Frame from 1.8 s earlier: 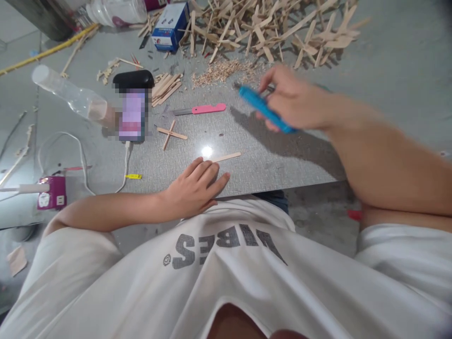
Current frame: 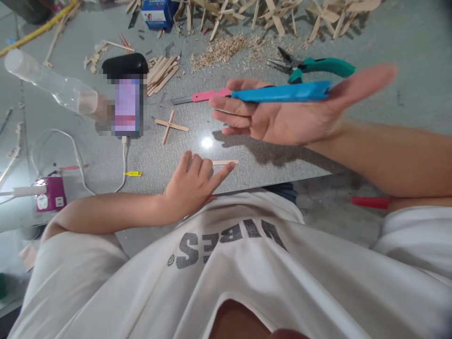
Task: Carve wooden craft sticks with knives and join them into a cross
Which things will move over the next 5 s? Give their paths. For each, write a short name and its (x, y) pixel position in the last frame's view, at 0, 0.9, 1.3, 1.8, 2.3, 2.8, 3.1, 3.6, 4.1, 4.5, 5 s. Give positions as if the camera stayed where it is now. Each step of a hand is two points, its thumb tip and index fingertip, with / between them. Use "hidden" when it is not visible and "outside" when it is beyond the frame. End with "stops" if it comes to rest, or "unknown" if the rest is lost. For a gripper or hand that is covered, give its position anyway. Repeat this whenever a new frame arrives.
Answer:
blue utility knife: (277, 93) (272, 127) (275, 141) (279, 154) (271, 154) (269, 155) (270, 155) (271, 153) (270, 156) stops
wooden craft stick: (221, 163) (217, 157) (218, 161) (215, 156) stops
left hand: (210, 191)/(233, 162) (230, 191)/(209, 167) (222, 188)/(226, 141) (215, 178)/(227, 135) (216, 177)/(228, 136) (216, 180)/(228, 137) (214, 181)/(228, 137) (214, 181)/(228, 137) (214, 182)/(228, 135) (215, 183)/(227, 133) (216, 183)/(225, 140)
right hand: (357, 76)/(233, 88) (238, 140)/(236, 113) unknown

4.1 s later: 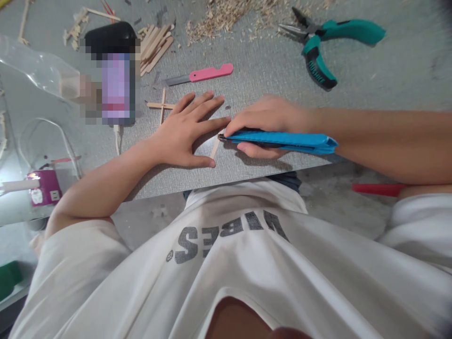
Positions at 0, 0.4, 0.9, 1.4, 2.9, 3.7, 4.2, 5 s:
blue utility knife: (278, 141) (278, 142) (278, 143) (280, 138) (279, 129) (275, 147) (273, 149) (278, 139)
right hand: (240, 148)/(222, 138) (237, 148)/(221, 137) (239, 149)/(221, 140) (242, 148)/(223, 137) (235, 144)/(218, 131) (240, 150)/(220, 145) (238, 151)/(218, 147) (240, 148)/(220, 139)

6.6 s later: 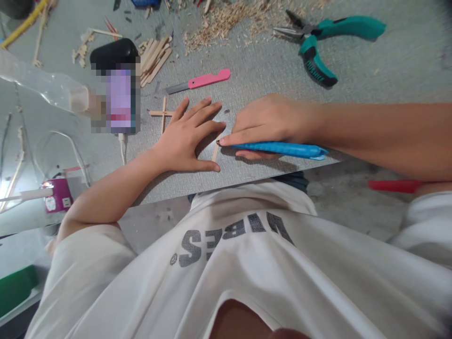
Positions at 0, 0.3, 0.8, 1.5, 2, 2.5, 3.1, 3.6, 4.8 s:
blue utility knife: (274, 148) (273, 147) (274, 146) (274, 145) (274, 145) (275, 145) (282, 143) (276, 139) (282, 142)
left hand: (222, 173)/(223, 131) (222, 174)/(223, 131) (222, 173)/(223, 131) (221, 173)/(225, 133) (221, 172)/(223, 133) (220, 172)/(224, 132) (221, 173)/(223, 131) (224, 173)/(218, 134) (207, 137)/(206, 141)
right hand: (242, 157)/(217, 144) (241, 157)/(216, 145) (242, 154)/(218, 144) (243, 154)/(217, 146) (243, 153)/(218, 146) (244, 152)/(219, 147) (252, 153)/(223, 147) (244, 150)/(216, 140) (242, 151)/(223, 144)

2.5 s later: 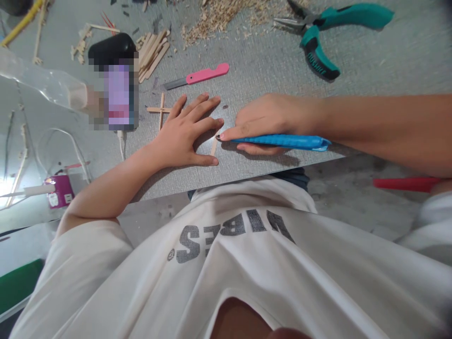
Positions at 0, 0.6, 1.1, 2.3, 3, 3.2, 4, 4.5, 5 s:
blue utility knife: (273, 141) (280, 139) (275, 135) (280, 138) (282, 137) (275, 146) (270, 164) (285, 163) (306, 115)
left hand: (218, 168)/(222, 128) (219, 170)/(221, 127) (222, 170)/(217, 130) (205, 133)/(205, 137) (205, 138)/(207, 143) stops
right hand: (242, 148)/(217, 143) (250, 149)/(221, 144) (241, 146)/(214, 136) (239, 147)/(221, 140) (241, 150)/(216, 140) (240, 154)/(215, 144) (246, 155)/(237, 154) (242, 160)/(242, 151) (247, 145)/(227, 141)

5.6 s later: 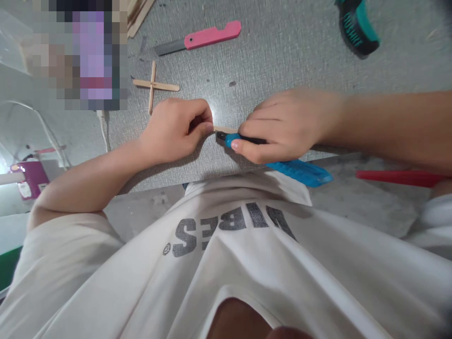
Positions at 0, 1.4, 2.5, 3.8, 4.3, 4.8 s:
blue utility knife: (274, 161) (272, 158) (274, 157) (282, 156) (275, 161) (278, 159)
wooden craft stick: (225, 130) (223, 128) (223, 129) (224, 129) (214, 128) (218, 130)
left hand: (207, 127)/(206, 130) (203, 126)/(203, 133) (203, 127)/(202, 134) (207, 127)/(200, 133) (209, 115)/(206, 114) (221, 157)/(234, 95)
right hand: (249, 154)/(250, 141) (239, 151)/(241, 143) (244, 150)/(244, 142) (246, 148)/(250, 144) (242, 156)/(245, 148) (241, 146)/(239, 146)

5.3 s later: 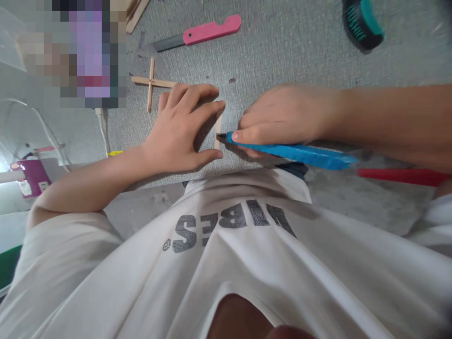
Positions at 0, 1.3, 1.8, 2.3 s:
blue utility knife: (284, 153) (292, 149) (294, 147) (304, 133)
left hand: (223, 159)/(228, 109) (223, 157)/(225, 112) (207, 135)/(212, 136) (216, 161)/(208, 148)
right hand: (243, 139)/(253, 152) (241, 139)/(252, 151) (239, 137)/(259, 150) (251, 131)/(245, 152)

